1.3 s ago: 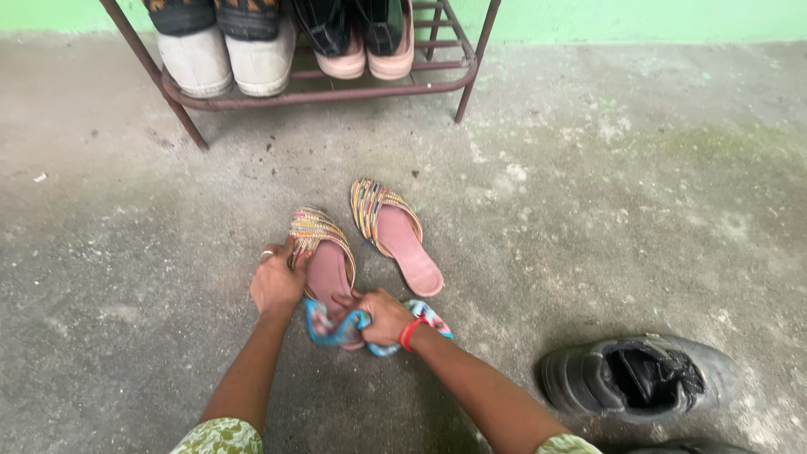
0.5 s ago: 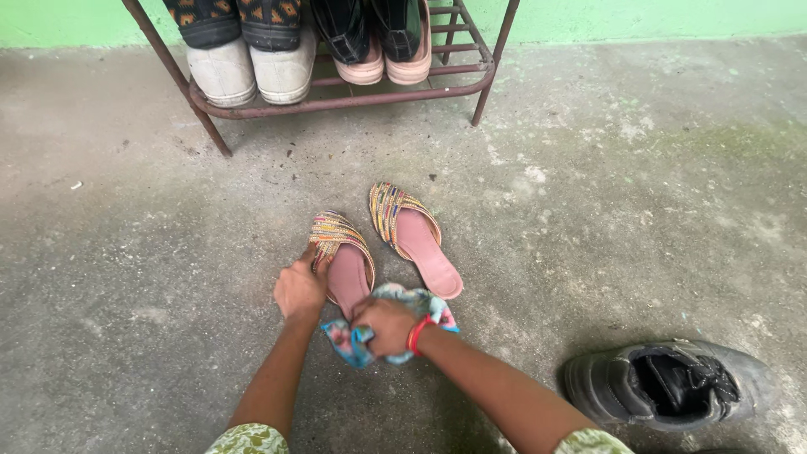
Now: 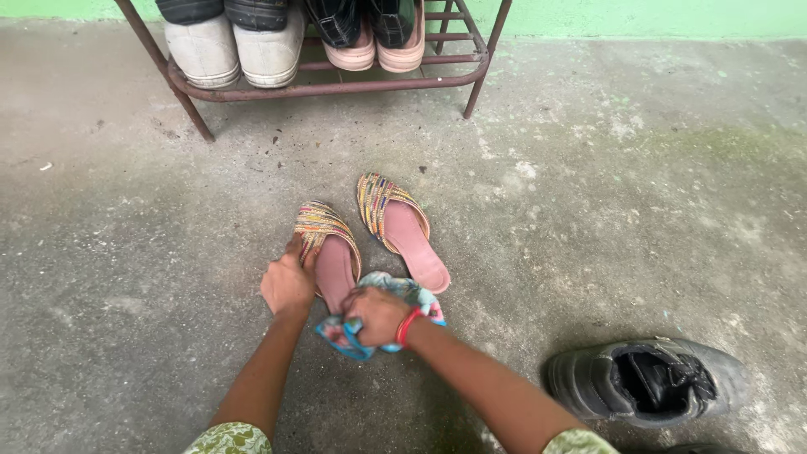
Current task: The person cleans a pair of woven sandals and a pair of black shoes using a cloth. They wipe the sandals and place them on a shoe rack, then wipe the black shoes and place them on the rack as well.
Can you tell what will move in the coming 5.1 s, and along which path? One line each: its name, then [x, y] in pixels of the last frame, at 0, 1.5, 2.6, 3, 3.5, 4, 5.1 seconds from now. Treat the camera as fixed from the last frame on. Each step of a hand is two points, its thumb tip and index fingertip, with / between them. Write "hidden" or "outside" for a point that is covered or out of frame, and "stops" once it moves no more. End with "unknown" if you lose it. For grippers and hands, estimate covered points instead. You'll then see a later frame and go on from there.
woven sandal with pink insole: [332, 265] [341, 273] [351, 260] stops
blue floral cloth: [372, 318] [408, 267] [419, 258] [419, 257] [418, 261] stops
left hand: [317, 251]/[297, 235] [317, 246]/[302, 234] [383, 246]/[380, 241] [295, 190]/[291, 182] [310, 205]/[300, 214] [285, 226]/[270, 195] [381, 268]/[397, 222]
right hand: [347, 334]/[354, 329] [405, 246]/[403, 244] [416, 250]/[419, 228] [413, 252]/[419, 227] [407, 250]/[417, 229] [409, 252]/[418, 229] [409, 258]/[399, 235]

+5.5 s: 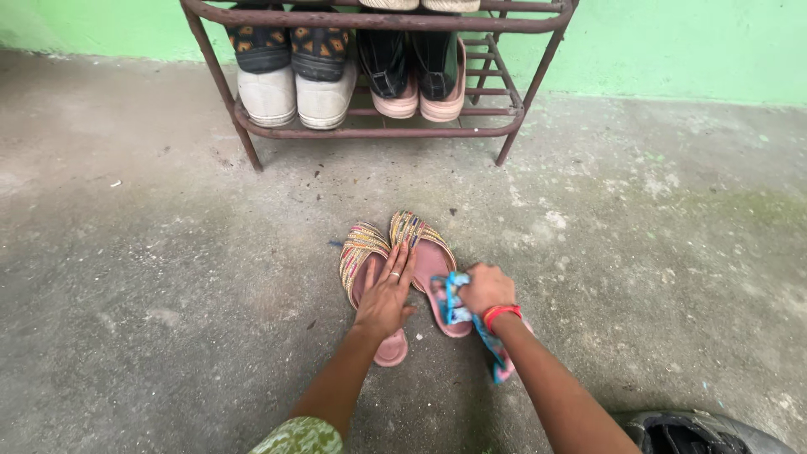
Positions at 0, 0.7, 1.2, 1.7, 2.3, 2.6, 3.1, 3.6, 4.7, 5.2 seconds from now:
woven sandal with pink insole: [368, 285] [368, 285] [368, 285] [368, 285] [372, 297] [371, 295] [371, 281] [357, 274] [311, 179] [300, 84]
woven sandal with pink insole: [429, 265] [429, 265] [429, 265] [429, 265] [429, 265] [422, 264] [419, 274] [407, 266] [364, 149] [373, 47]
blue floral cloth: [464, 308] [434, 307] [433, 304] [436, 311] [510, 333] [485, 330] stops
left hand: [408, 312]/[409, 256] [318, 266]/[328, 242] [325, 258]/[313, 256] [342, 269]/[305, 230] [368, 280]/[329, 268] [365, 280]/[325, 281] [367, 287]/[354, 291] [350, 266]/[339, 271] [312, 174]/[315, 177] [326, 105]/[328, 95]
right hand: [464, 289]/[462, 282] [436, 291]/[433, 271] [436, 293]/[432, 273] [439, 294]/[433, 272] [460, 288]/[471, 254] [426, 304]/[452, 272] [400, 307]/[460, 284] [411, 280]/[436, 274] [408, 199]/[394, 173] [436, 125]/[407, 103]

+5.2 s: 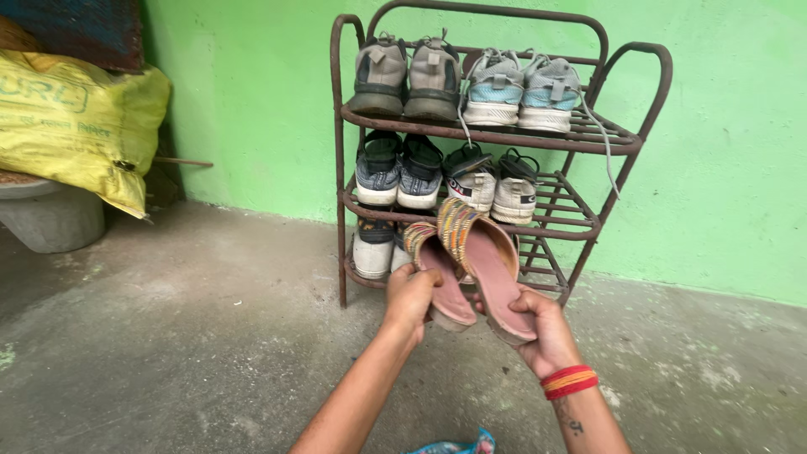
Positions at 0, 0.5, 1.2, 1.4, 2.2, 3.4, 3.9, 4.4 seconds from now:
woven sandal with pink insole: [439, 275] [529, 252] [566, 166] [547, 107] [501, 33] [508, 33] [500, 44] [507, 45]
woven sandal with pink insole: [487, 266] [588, 237] [619, 123] [610, 64] outside [541, 39] [543, 43] [548, 45]
left hand: [438, 277]/[438, 270] [529, 264]/[529, 247] [583, 121]/[584, 147] [543, 88]/[561, 94] [499, 30]/[499, 30] [528, 25]/[516, 29] [518, 73]/[499, 55] [522, 73]/[497, 52]
right hand: [513, 304]/[492, 283] [618, 269]/[589, 257] [652, 133]/[630, 145] [647, 74]/[625, 84] [554, 3]/[551, 22] [523, 47]/[534, 48] [530, 56]/[538, 56] [530, 61]/[550, 51]

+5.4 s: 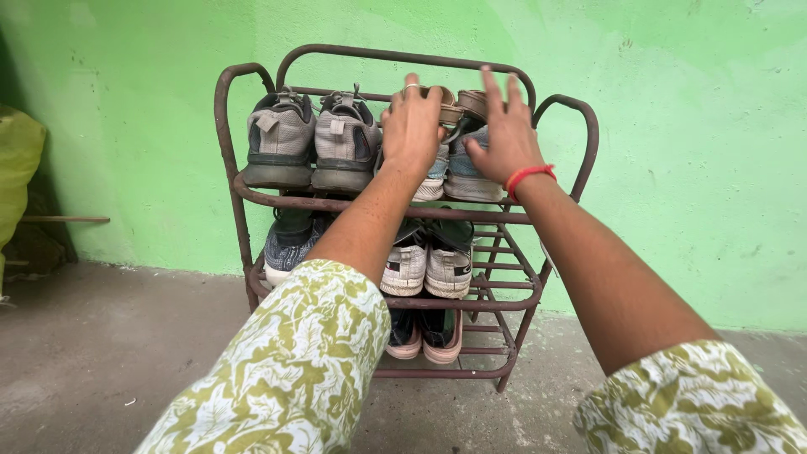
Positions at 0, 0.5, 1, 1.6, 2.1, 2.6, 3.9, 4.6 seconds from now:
woven sandal with pink insole: [474, 105] [479, 105] [481, 107] [499, 115] hidden hidden hidden hidden
left hand: [435, 133]/[434, 93] [435, 130]/[435, 103] [448, 139]/[433, 88] [483, 205]/[494, 146] [479, 343]/[488, 282] outside outside outside
right hand: [467, 146]/[489, 70] [492, 132]/[486, 103] [484, 143]/[497, 76] [487, 211]/[493, 150] [484, 344]/[479, 285] outside outside outside

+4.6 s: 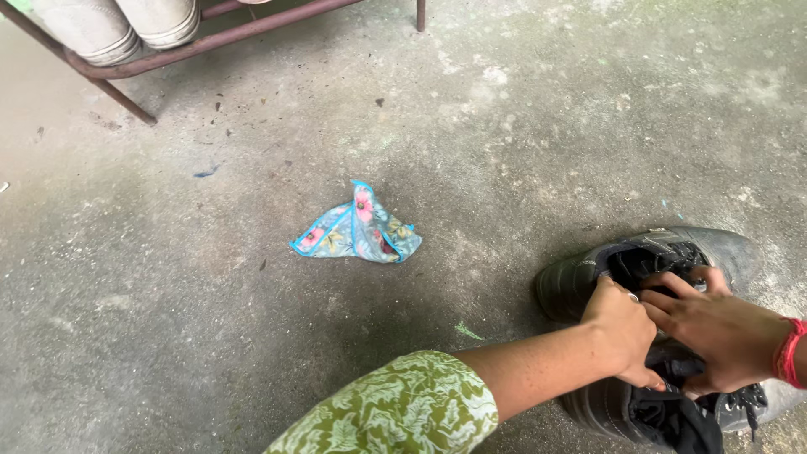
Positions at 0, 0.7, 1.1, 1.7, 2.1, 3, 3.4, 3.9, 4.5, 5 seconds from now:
blue floral cloth: [357, 232] [357, 232] [357, 232] [357, 232] [357, 232] [357, 232] [335, 244] [303, 166] [237, 171] [300, 180]
black lace-up shoe: [643, 270] [602, 247] [459, 139] [102, 166] [124, 216] [140, 234] stops
black lace-up shoe: [675, 397] [670, 343] [544, 202] [232, 187] [209, 221] [219, 205] [234, 212] [254, 221] [260, 216] [294, 222]
left hand: [656, 393]/[610, 331] [630, 303]/[625, 302] [519, 184]/[514, 183] [189, 178]/[170, 178] [187, 240]/[171, 235] [201, 216]/[164, 226] [257, 208]/[211, 177] [251, 192]/[215, 167] [245, 195]/[221, 164] [282, 191]/[272, 172]
right hand: [688, 386]/[645, 300] [658, 295]/[642, 281] [532, 149]/[521, 154] [183, 142]/[192, 145] [227, 209]/[213, 218] [265, 217]/[244, 226] [342, 256]/[327, 236] [306, 150]/[306, 137] [240, 187]/[246, 174] [303, 196]/[310, 186]

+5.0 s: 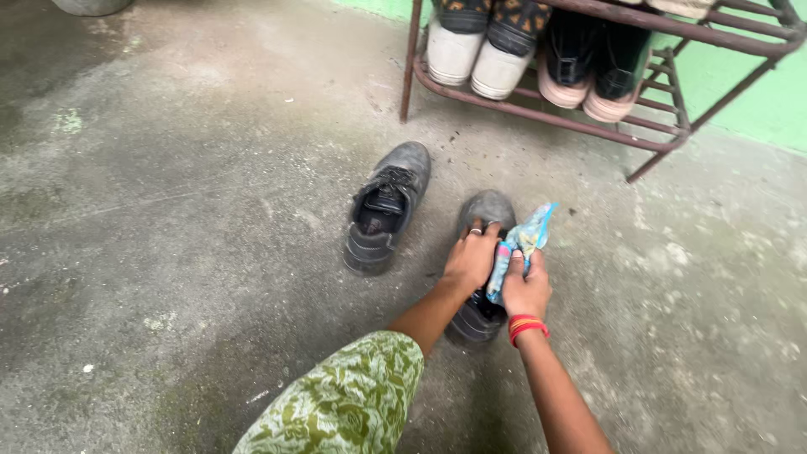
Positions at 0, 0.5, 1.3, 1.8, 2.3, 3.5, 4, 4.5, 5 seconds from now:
blue floral cloth: [522, 245] [532, 216] [524, 228] [515, 222] [542, 269] [533, 242] [495, 204] [488, 216] [489, 216]
black lace-up shoe: [480, 267] [499, 278] stops
left hand: [498, 243]/[497, 225] [516, 253]/[512, 237] [515, 260]/[511, 243] [515, 259]/[503, 235] [520, 263]/[509, 234] [524, 265]/[503, 232] stops
right hand: [517, 256]/[520, 252] [521, 244]/[524, 243] [524, 256]/[530, 245] [522, 240]/[526, 231] [554, 246]/[547, 253] [528, 233]/[550, 242] [519, 230]/[508, 206] [518, 242]/[501, 218] [509, 236]/[501, 219]

